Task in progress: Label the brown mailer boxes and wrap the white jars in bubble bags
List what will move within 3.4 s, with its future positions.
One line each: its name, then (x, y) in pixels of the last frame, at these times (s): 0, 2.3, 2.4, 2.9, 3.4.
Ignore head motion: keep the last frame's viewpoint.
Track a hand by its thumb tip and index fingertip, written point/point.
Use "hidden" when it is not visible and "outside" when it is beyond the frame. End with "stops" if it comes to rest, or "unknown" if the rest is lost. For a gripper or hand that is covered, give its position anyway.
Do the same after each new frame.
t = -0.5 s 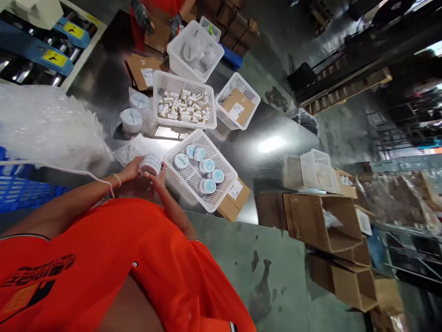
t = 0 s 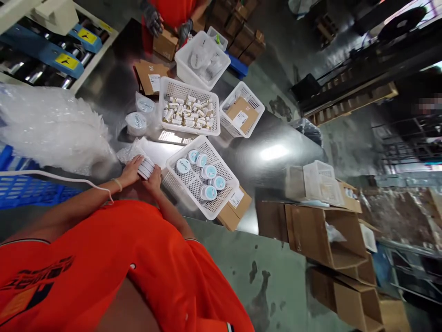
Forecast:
white jars in a bubble bag: (146, 168) hidden (134, 116) (129, 115) (129, 115)
left hand: (137, 173)/(144, 160) (108, 174)/(121, 166) (88, 159)/(97, 153) (48, 130)/(53, 130) (62, 139)/(62, 142)

